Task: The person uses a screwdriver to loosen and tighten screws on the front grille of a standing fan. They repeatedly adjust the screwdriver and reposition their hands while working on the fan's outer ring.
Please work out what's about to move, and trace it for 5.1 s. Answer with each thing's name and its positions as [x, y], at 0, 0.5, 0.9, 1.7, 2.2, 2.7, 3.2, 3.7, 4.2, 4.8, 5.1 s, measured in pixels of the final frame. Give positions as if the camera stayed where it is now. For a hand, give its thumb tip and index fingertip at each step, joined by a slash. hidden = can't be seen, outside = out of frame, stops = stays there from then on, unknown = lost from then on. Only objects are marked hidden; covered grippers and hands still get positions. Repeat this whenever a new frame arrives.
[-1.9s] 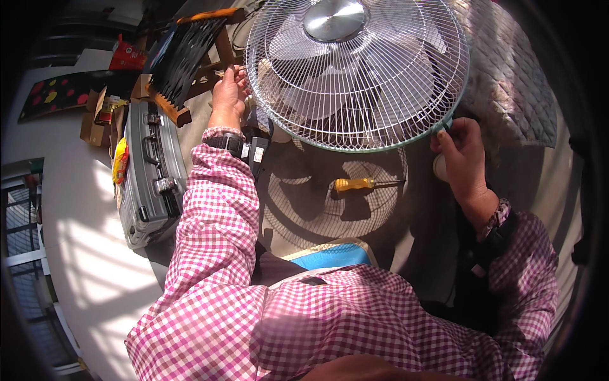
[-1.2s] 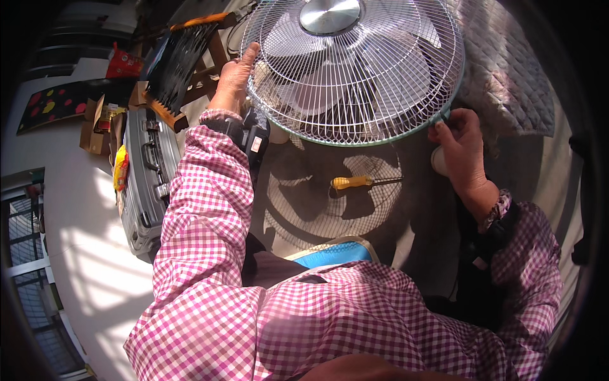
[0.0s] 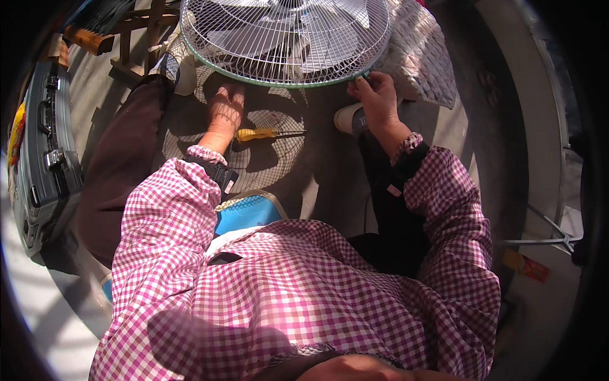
yellow-handled screwdriver: [267, 134] [290, 135] [312, 115] [321, 106] [328, 103] stops
green electric fan with wire grille: [285, 21] [286, 40] [313, 54] [338, 40] [344, 36] [339, 29] [339, 31] [340, 31] [339, 30] [317, 35] [285, 33]
left hand: [243, 94]/[237, 87] [279, 144]/[277, 132] [309, 128]/[301, 122] [321, 114]/[310, 114] [329, 108]/[318, 109] [336, 103]/[325, 115] [335, 103]/[324, 114] [333, 109]/[328, 108] [337, 110]/[331, 111] [331, 110]/[325, 110] [325, 113]/[319, 110]
right hand: [358, 77]/[365, 73] [356, 77]/[362, 74] [359, 80]/[364, 75] [368, 78]/[375, 72] [372, 77]/[378, 69] [377, 79]/[374, 74] [375, 79]/[375, 72] [375, 78]/[375, 73] [375, 77]/[376, 72] [372, 80]/[377, 71] [376, 74]/[369, 72]

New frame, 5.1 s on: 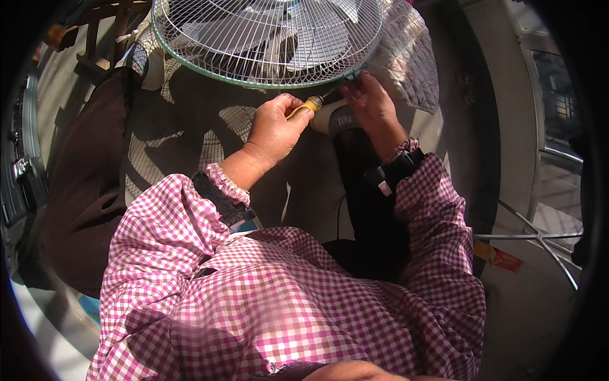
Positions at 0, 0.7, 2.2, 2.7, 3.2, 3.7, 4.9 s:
yellow-handled screwdriver: [313, 104] [300, 98] [309, 94] [313, 92] [313, 95] [310, 89] [312, 96]
green electric fan with wire grille: [270, 25] [275, 11] [277, 8] [277, 6] [274, 6] stops
left hand: [310, 112]/[303, 109] [291, 114]/[289, 99] [294, 117]/[299, 91] [299, 113]/[300, 91] [303, 116]/[302, 93] [300, 106]/[305, 83] [304, 100]/[300, 92]
right hand: [364, 74]/[356, 71] [343, 70]/[329, 69] [337, 70]/[337, 68] [338, 67]/[346, 61] [339, 65]/[347, 62] [339, 65]/[348, 61] [333, 65]/[342, 63]

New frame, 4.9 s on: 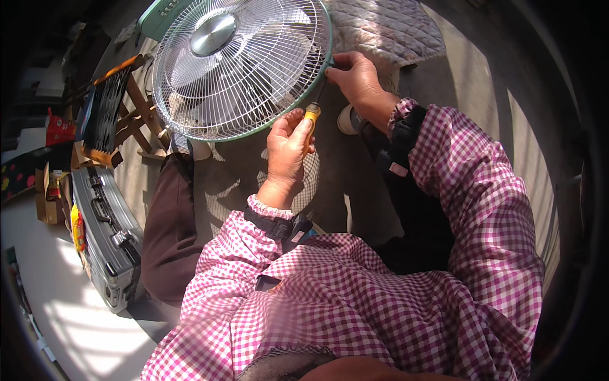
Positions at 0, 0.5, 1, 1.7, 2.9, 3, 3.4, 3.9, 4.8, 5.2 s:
yellow-handled screwdriver: [313, 111] [316, 110] [314, 113] [313, 110] [314, 106] [314, 106] [313, 106] [311, 109] [284, 148] [279, 152]
green electric fan with wire grille: [240, 59] [241, 59] [240, 59] [241, 59] [240, 58] [239, 59] [239, 58] [239, 58] [224, 81] [225, 82]
left hand: [305, 120]/[303, 113] [310, 130]/[312, 108] [289, 123]/[307, 113] [288, 120]/[308, 113] [314, 130]/[307, 103] [313, 130]/[307, 104] [310, 130]/[304, 106] [309, 132]/[302, 107] [284, 170]/[275, 153] [280, 174]/[270, 158]
right hand: [323, 70]/[332, 60] [326, 66]/[335, 58] [327, 68]/[334, 59] [328, 67]/[335, 58] [329, 61]/[334, 54] [333, 60]/[335, 55] [336, 55]/[333, 54] [332, 53]/[328, 56] [308, 87]/[302, 94] [305, 86]/[296, 98]

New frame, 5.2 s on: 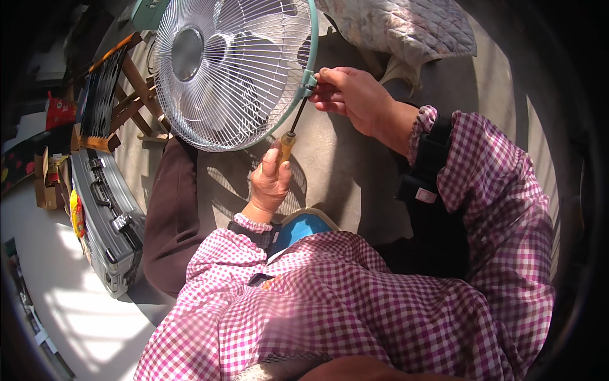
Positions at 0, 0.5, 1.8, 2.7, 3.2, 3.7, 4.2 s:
yellow-handled screwdriver: [287, 140] hidden [290, 137] [292, 131] [296, 127] [295, 124] [299, 109]
green electric fan with wire grille: [231, 63] [231, 64] [232, 63] [232, 61] [235, 56] [236, 53] [245, 40]
right hand: [320, 71]/[309, 83] [311, 73]/[310, 83] [309, 78]/[311, 91] [321, 76]/[320, 88] [333, 73]/[329, 84] [337, 71]/[333, 83] [352, 66]/[342, 75]

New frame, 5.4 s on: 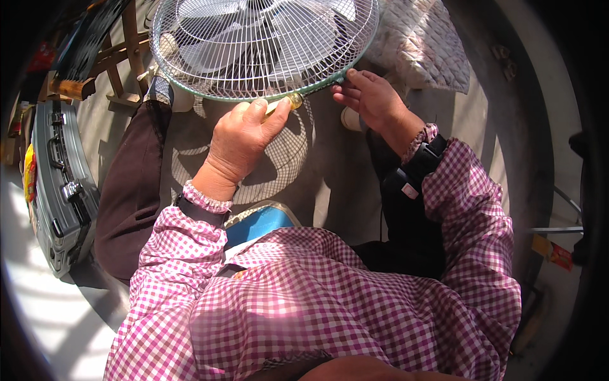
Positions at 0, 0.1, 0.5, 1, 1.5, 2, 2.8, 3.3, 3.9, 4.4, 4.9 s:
yellow-handled screwdriver: [295, 100] [296, 103] [306, 109] [313, 110] [311, 106] [316, 107] [316, 99] [312, 98] [303, 93] [307, 91] [308, 91]
green electric fan with wire grille: [263, 28] [263, 28] [265, 29] [266, 29] [265, 27] [263, 23] [263, 14] [262, 13] [263, 12] stops
left hand: [271, 120]/[287, 103] [274, 126]/[293, 108] [290, 121]/[288, 104] [288, 137]/[309, 115] [297, 130]/[306, 108] [302, 125]/[308, 106] [310, 120]/[311, 95] [306, 116]/[307, 95] [292, 110]/[296, 91] [298, 104]/[298, 89] [303, 108]/[301, 85]
right hand: [349, 70]/[340, 76] [349, 69]/[340, 76] [353, 67]/[341, 70] [354, 66]/[342, 68] [346, 70]/[341, 71] [348, 66]/[348, 64] [352, 65]/[361, 59] [347, 65]/[355, 59] [336, 61]/[346, 56] stops

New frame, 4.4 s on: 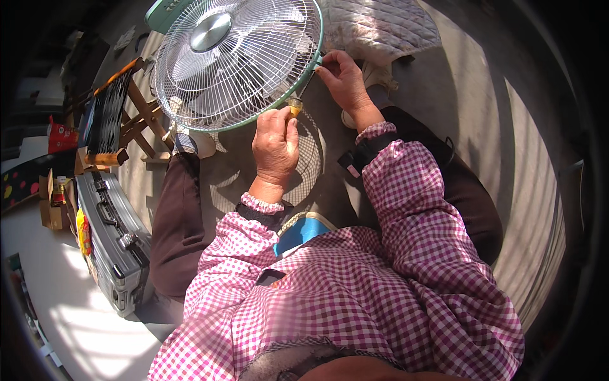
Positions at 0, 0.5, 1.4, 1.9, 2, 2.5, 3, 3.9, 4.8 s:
yellow-handled screwdriver: [295, 107] [298, 106] [300, 106] [297, 106] [299, 106] [300, 108] [300, 104] [303, 108] [208, 148]
left hand: [292, 120]/[287, 108] [298, 122]/[290, 103] [288, 118]/[282, 103] [279, 117]/[293, 114] [283, 117]/[295, 114] [279, 115]/[292, 110] [300, 121]/[293, 101] [281, 114]/[302, 112] [231, 134]/[235, 140]

